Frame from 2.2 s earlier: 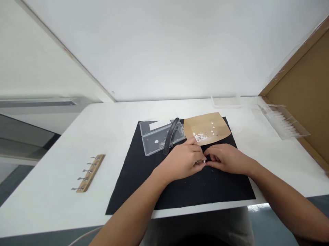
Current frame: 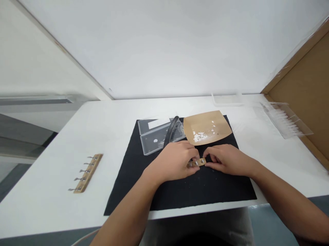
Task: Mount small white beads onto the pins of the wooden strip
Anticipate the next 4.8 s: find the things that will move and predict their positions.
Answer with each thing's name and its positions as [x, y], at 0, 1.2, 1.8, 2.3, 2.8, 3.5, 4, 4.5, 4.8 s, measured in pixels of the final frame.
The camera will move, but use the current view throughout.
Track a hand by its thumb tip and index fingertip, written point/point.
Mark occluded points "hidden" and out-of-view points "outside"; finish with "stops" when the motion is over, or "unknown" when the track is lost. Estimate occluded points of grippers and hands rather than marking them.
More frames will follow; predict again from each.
black curved nail file: [170, 132] [172, 127] [167, 124] [161, 114] [162, 125] [163, 123] [164, 122] [169, 118] [169, 118]
left hand: [196, 166]/[196, 163] [174, 131]/[171, 134] [165, 131]/[161, 132] [159, 127]/[161, 122] [164, 140]/[164, 141] [164, 136]/[163, 139] [165, 133]/[164, 137] [171, 128]/[170, 130] [171, 127]/[171, 130]

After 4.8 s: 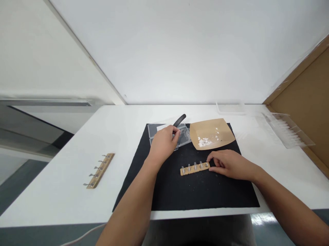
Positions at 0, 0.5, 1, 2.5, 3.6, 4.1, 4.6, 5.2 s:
black curved nail file: [177, 123] [186, 122] [211, 134] [215, 138] [214, 136] [196, 126] [178, 124] [203, 132]
small clear artificial nail tip: hidden hidden [210, 143] [211, 148] [212, 146] [215, 144] [215, 143] [217, 139]
left hand: [179, 132]/[178, 134] [187, 133]/[187, 134] [207, 148]/[207, 147] [209, 152]/[211, 151] [210, 149]/[211, 149] [194, 137]/[195, 137] [179, 133]/[178, 135] [203, 147]/[199, 143]
right hand: [211, 170]/[209, 164] [212, 170]/[210, 163] [215, 148]/[212, 144] [213, 152]/[214, 150] [215, 148]/[216, 150] [219, 144]/[221, 147] [221, 142]/[225, 147] [220, 139]/[223, 138]

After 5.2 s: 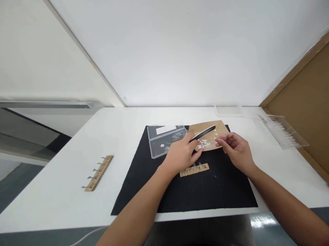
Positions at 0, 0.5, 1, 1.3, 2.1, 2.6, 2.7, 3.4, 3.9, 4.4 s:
black curved nail file: [202, 134] [203, 137] [205, 141] [206, 137] [201, 128] [201, 129] [202, 130] [209, 140] stops
small clear artificial nail tip: [216, 140] [222, 136] [222, 136] [222, 135] [222, 136] [222, 136] [222, 136] [219, 138] stops
left hand: [202, 149]/[198, 145] [199, 150]/[197, 150] [200, 154]/[197, 155] [202, 150]/[201, 146] [197, 142]/[198, 137] [195, 139]/[195, 129] [195, 140]/[197, 130] [201, 146]/[204, 142] [203, 147]/[206, 143] [204, 148]/[207, 143]
right hand: [219, 140]/[222, 139] [225, 136]/[230, 132] [226, 135]/[226, 133] [225, 136]/[226, 133] [224, 136]/[225, 133] [225, 137]/[222, 137] [224, 137]/[222, 138] [220, 139]/[221, 142] stops

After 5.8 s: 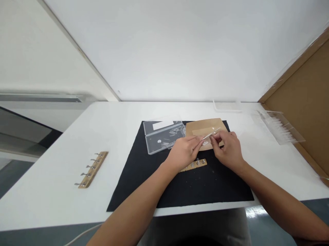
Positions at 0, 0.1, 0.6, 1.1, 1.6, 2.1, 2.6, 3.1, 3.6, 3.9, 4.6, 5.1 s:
black curved nail file: [208, 135] [209, 135] [207, 136] [207, 135] [208, 134] [208, 135] [204, 131] [205, 128] [206, 128] [205, 126] [205, 128] [200, 125]
small clear artificial nail tip: [210, 136] [210, 136] [210, 136] [210, 136] [212, 134] [208, 137] [210, 136] [209, 138] [206, 142] [206, 141] [206, 141] [217, 132]
left hand: [204, 142]/[206, 142] [204, 143]/[206, 141] [204, 142]/[206, 142] [204, 141]/[205, 144] [204, 141]/[206, 142] [204, 141]/[206, 141] [200, 138]/[201, 128] [200, 141]/[209, 136] [203, 142]/[206, 140] [203, 141]/[205, 140] [203, 142]/[204, 140] [198, 138]/[200, 135]
right hand: [212, 137]/[215, 142] [212, 137]/[215, 142] [211, 137]/[214, 142] [211, 137]/[214, 142] [212, 136]/[215, 141] [210, 138]/[213, 142] [212, 137]/[213, 139] [210, 139]/[211, 141] [208, 142]/[207, 144] [208, 142]/[207, 142] [210, 141]/[209, 143] [219, 133]/[219, 133]

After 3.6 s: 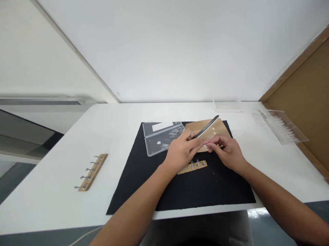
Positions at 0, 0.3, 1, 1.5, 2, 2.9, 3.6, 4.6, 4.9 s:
black curved nail file: [205, 128] [204, 127] [204, 128] [199, 125] [198, 127] [205, 131] [207, 136] stops
small clear artificial nail tip: [206, 143] [206, 143] [206, 142] [217, 133] [216, 133] stops
left hand: [202, 143]/[205, 141] [203, 142]/[204, 141] [203, 143]/[204, 141] [197, 139]/[199, 136] [198, 140]/[197, 140] [199, 140]/[201, 133] [202, 143]/[201, 139] stops
right hand: [208, 143]/[207, 145] [208, 143]/[206, 143] [209, 142]/[208, 144] [218, 134]/[219, 133] [217, 134]/[217, 134] [215, 136]/[215, 138] stops

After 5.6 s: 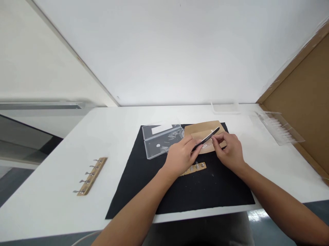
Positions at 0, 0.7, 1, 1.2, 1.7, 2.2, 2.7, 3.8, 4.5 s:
left hand: [201, 146]/[201, 142] [201, 146]/[201, 142] [201, 146]/[201, 142] [202, 146]/[201, 142] [200, 146]/[201, 142] [201, 146]/[202, 141] [201, 145]/[201, 137] [202, 145]/[199, 147] [202, 144]/[199, 149]

